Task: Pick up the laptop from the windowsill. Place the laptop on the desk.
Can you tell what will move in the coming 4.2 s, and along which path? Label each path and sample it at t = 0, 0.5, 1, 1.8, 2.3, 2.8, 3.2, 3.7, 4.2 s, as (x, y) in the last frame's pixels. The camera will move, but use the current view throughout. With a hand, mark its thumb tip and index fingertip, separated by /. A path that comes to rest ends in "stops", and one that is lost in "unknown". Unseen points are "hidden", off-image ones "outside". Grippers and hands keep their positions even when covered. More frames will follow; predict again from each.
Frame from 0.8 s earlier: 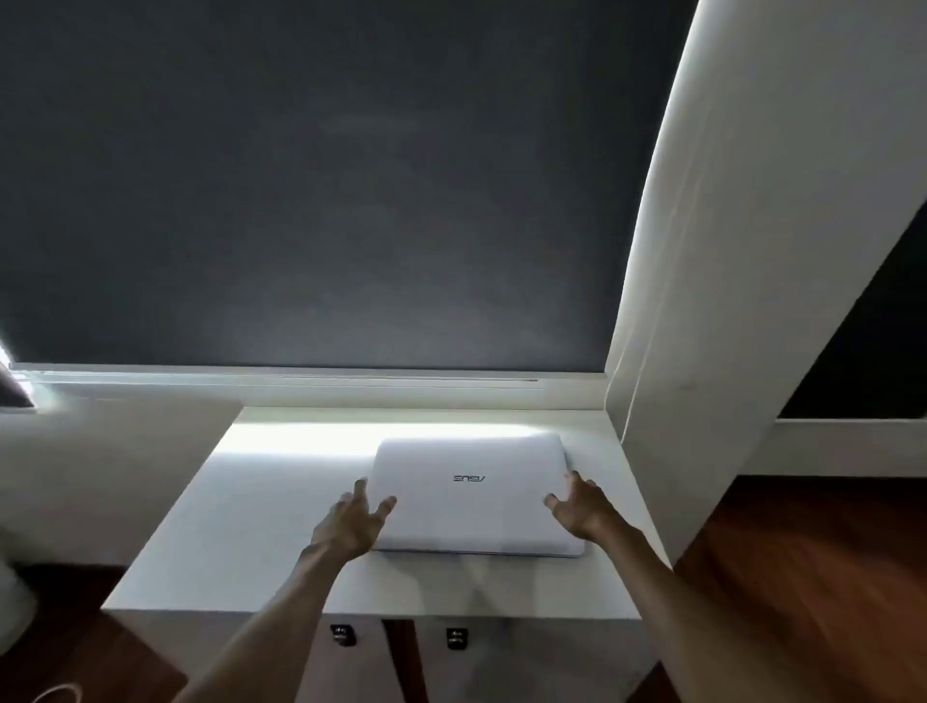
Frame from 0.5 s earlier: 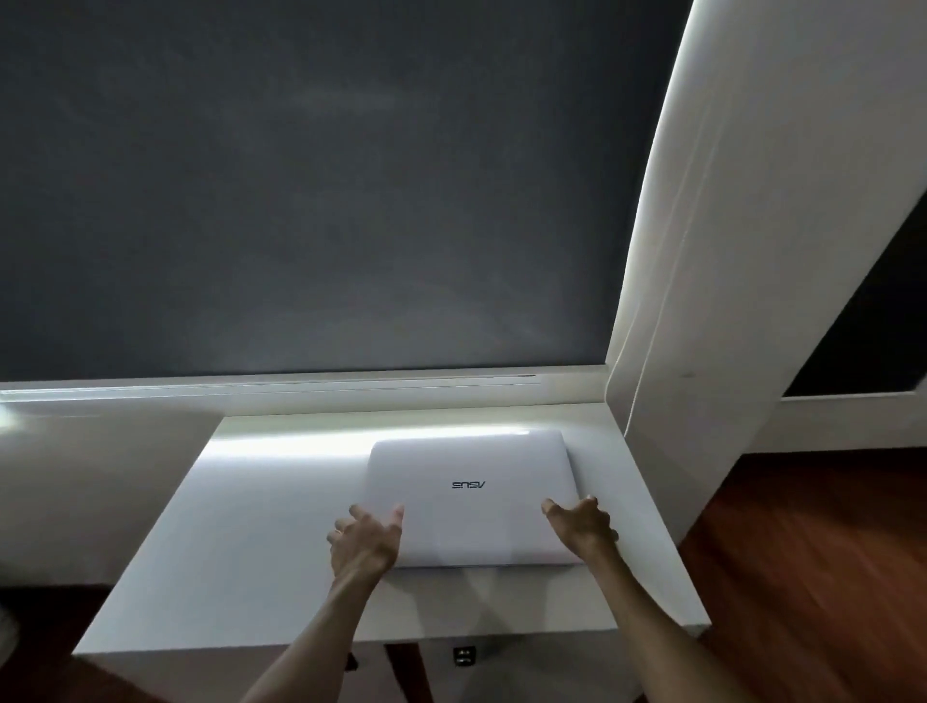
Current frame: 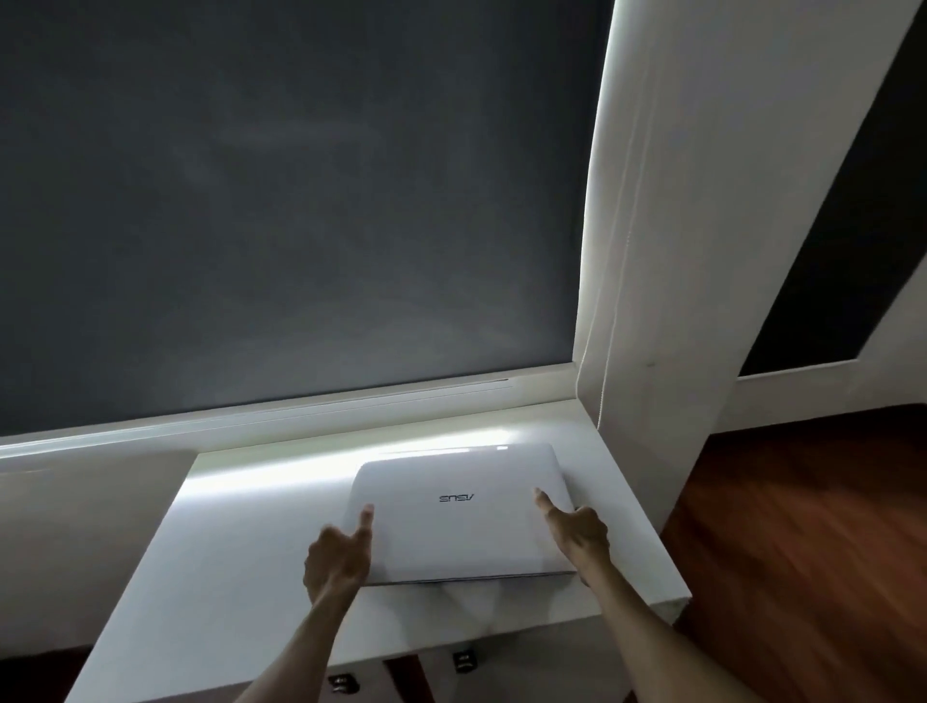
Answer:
white ASUS laptop: (458, 513) (561, 416) outside outside outside outside outside outside outside
left hand: (366, 506)/(348, 553) (459, 383)/(448, 406) (791, 374)/(754, 401) outside outside outside outside outside outside
right hand: (535, 490)/(564, 523) (668, 417)/(687, 437) outside unknown

